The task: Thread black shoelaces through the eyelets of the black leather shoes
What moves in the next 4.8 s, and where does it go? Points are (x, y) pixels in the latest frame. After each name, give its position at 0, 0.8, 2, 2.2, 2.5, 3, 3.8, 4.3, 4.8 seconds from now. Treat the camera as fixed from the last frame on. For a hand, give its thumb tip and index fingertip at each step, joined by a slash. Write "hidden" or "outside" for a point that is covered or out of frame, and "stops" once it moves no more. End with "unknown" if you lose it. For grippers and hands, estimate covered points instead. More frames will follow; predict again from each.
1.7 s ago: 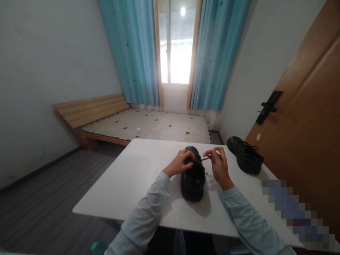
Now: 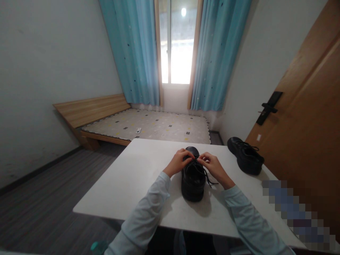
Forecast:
right hand: (197, 159)/(198, 161) (198, 157)/(198, 160) (198, 156)/(199, 159) (198, 156)/(199, 159) (196, 160)/(200, 154) (197, 157)/(201, 156) (197, 157)/(199, 157) (199, 161)/(202, 158) (199, 162)/(200, 161)

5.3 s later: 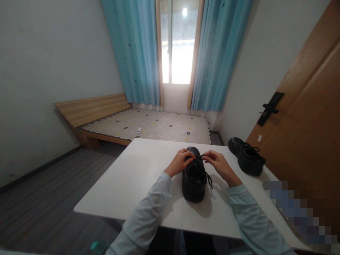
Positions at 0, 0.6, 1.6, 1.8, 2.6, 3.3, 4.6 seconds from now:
right hand: (202, 157)/(203, 158) (206, 153)/(207, 156) (203, 161)/(205, 163) (205, 157)/(207, 160) (207, 156)/(207, 157) (205, 160)/(203, 155) (199, 169)/(196, 155)

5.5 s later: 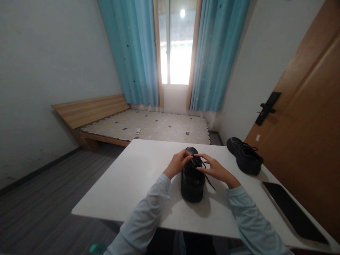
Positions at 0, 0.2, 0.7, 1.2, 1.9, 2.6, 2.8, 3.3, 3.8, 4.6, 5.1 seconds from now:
black shoelace: (198, 161) (197, 161) (196, 161) (195, 158) (192, 157) (192, 156) (194, 161) stops
left hand: (192, 156)/(190, 159) (193, 158)/(191, 158) (191, 158)/(188, 157) (186, 157)/(189, 155) (186, 150)/(183, 148) (185, 149)/(183, 149) (185, 148)/(184, 149) (192, 157)/(193, 158) (192, 158)/(193, 159) (188, 154)/(191, 156) (189, 155)/(188, 157)
right hand: (197, 169)/(194, 156) (197, 168)/(194, 156) (198, 168)/(194, 156) (198, 168)/(194, 157) (199, 168)/(194, 157) (198, 169)/(195, 157) (198, 169)/(195, 157) (217, 166)/(217, 160) (273, 180)/(276, 183) (205, 156)/(204, 157) (199, 156)/(198, 157)

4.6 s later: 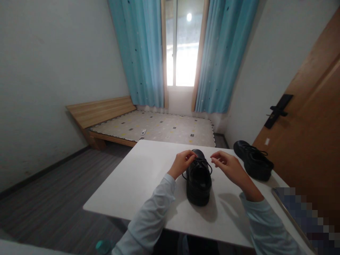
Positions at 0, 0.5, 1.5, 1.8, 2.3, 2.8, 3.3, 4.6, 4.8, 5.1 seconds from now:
left hand: (195, 156)/(197, 158) (195, 156)/(195, 159) (202, 167)/(201, 159) (202, 169)/(200, 158) (199, 160)/(200, 159) (195, 161)/(200, 159) (196, 161)/(199, 157) (196, 162)/(195, 160) (198, 166)/(193, 166) (196, 161)/(193, 164)
right hand: (212, 159)/(211, 160) (206, 158)/(204, 160) (204, 161)/(205, 162) (202, 160)/(205, 163) (204, 158)/(206, 160) (202, 157)/(203, 156) (204, 158)/(206, 155) (208, 162)/(208, 163) (207, 162)/(208, 163) (207, 161)/(206, 160)

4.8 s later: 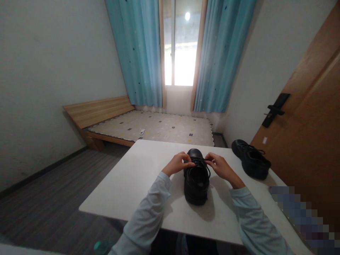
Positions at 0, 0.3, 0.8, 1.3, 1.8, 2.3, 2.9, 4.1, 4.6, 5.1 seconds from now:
black shoelace: (202, 161) (202, 161) (203, 159) (204, 159) (205, 161) (207, 159) (208, 158) (210, 159) (204, 164) (197, 161)
left hand: (195, 165)/(191, 165) (194, 160)/(190, 163) (192, 155)/(193, 159) (191, 159)/(197, 157) (197, 167)/(197, 156) (198, 168)/(198, 157) (197, 168)/(197, 158) (197, 165)/(197, 158) (192, 158)/(191, 158) (193, 161)/(191, 160)
right hand: (205, 161)/(205, 162) (204, 160)/(204, 159) (208, 156)/(210, 153) (209, 156)/(207, 156) (208, 163)/(209, 164) (212, 159)/(213, 159) (216, 156)/(220, 156) (220, 154)/(216, 153) (216, 158)/(212, 159) (197, 170)/(197, 154)

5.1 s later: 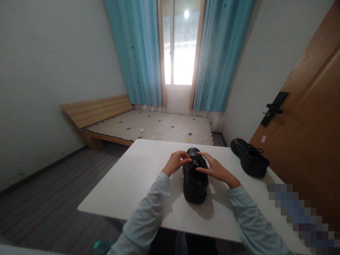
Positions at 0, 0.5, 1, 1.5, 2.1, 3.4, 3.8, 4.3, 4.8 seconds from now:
left hand: (192, 160)/(190, 160) (192, 160)/(191, 159) (191, 157)/(190, 158) (192, 156)/(191, 157) (193, 159)/(190, 159) (191, 153)/(188, 152) (190, 153)/(187, 150) (190, 155)/(189, 155) (191, 160)/(189, 158)
right hand: (197, 169)/(196, 153) (197, 169)/(196, 154) (196, 169)/(195, 154) (198, 170)/(196, 153) (203, 171)/(199, 156) stops

